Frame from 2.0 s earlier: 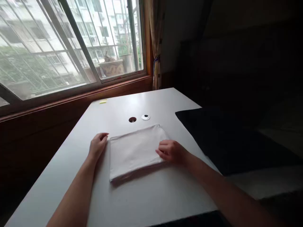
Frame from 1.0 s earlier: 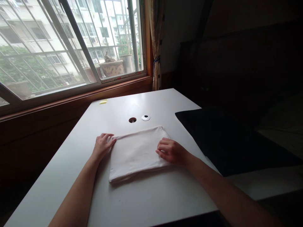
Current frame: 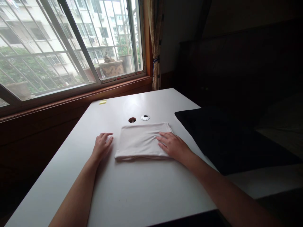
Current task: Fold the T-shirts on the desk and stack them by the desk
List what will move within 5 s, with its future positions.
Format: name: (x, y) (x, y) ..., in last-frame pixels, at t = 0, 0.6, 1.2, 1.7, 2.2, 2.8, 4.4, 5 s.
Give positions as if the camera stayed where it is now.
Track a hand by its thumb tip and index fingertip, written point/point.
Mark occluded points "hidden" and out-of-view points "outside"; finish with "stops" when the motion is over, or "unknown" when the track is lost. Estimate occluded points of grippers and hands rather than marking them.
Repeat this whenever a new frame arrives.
white T-shirt: (143, 141) (147, 156) (148, 158) (148, 161) (149, 161) (148, 164) (227, 120) (219, 123)
left hand: (112, 137)/(113, 135) (118, 138)/(122, 135) (134, 147)/(136, 140) (125, 141)/(124, 135) (130, 144)/(126, 131) (127, 140)/(118, 131) (197, 119)/(184, 104) (211, 136)/(196, 123)
right hand: (160, 143)/(156, 138) (155, 157)/(155, 161) (159, 146)/(157, 147) (161, 142)/(158, 139) (160, 144)/(157, 136) (162, 145)/(160, 134) unknown

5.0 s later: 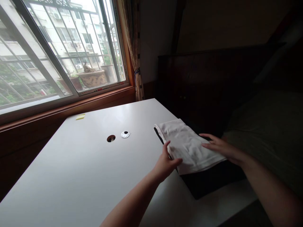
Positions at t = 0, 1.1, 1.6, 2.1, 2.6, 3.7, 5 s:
white T-shirt: (188, 146) (193, 152) stops
left hand: (183, 159)/(171, 142) (190, 189)/(196, 192) (129, 165)/(133, 167) (127, 166)/(131, 167) stops
right hand: (202, 143)/(199, 135) (219, 149)/(215, 144) (166, 136)/(163, 128) (152, 140)/(150, 133) (189, 114)/(185, 114) (180, 120)/(172, 118) (175, 158)/(173, 145)

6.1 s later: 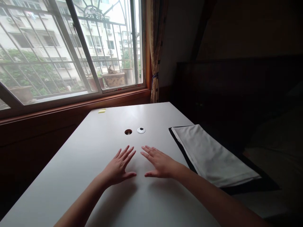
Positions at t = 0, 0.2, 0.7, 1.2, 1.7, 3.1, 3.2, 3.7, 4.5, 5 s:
right hand: (146, 179)/(140, 153) (142, 177)/(138, 154) (141, 175)/(137, 154) unknown

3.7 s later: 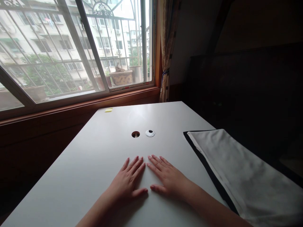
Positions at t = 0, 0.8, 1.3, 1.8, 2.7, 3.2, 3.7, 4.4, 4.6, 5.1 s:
white T-shirt: (240, 173) (240, 173) (240, 173) (240, 173) (243, 183) (177, 186) (136, 188) (128, 181) (128, 175) (137, 195)
right hand: (152, 188)/(146, 163) (164, 165)/(156, 162) (166, 166)/(155, 161) (214, 153)/(209, 147) (214, 130)/(210, 131) unknown

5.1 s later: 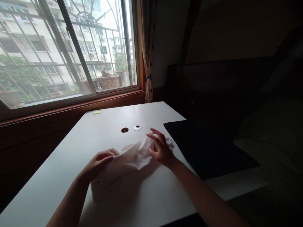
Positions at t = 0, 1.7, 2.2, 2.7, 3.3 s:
white T-shirt: (128, 163) (128, 155) (132, 159) (124, 153) (133, 162)
right hand: (150, 148)/(146, 137) (163, 137)/(158, 134) (141, 164)/(134, 156) (167, 141)/(166, 142) (159, 140)/(156, 140)

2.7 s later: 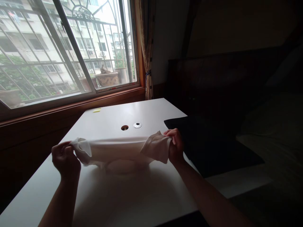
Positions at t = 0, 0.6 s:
white T-shirt: (122, 151) (132, 160)
right hand: (167, 138)/(166, 140) (159, 137)/(156, 137)

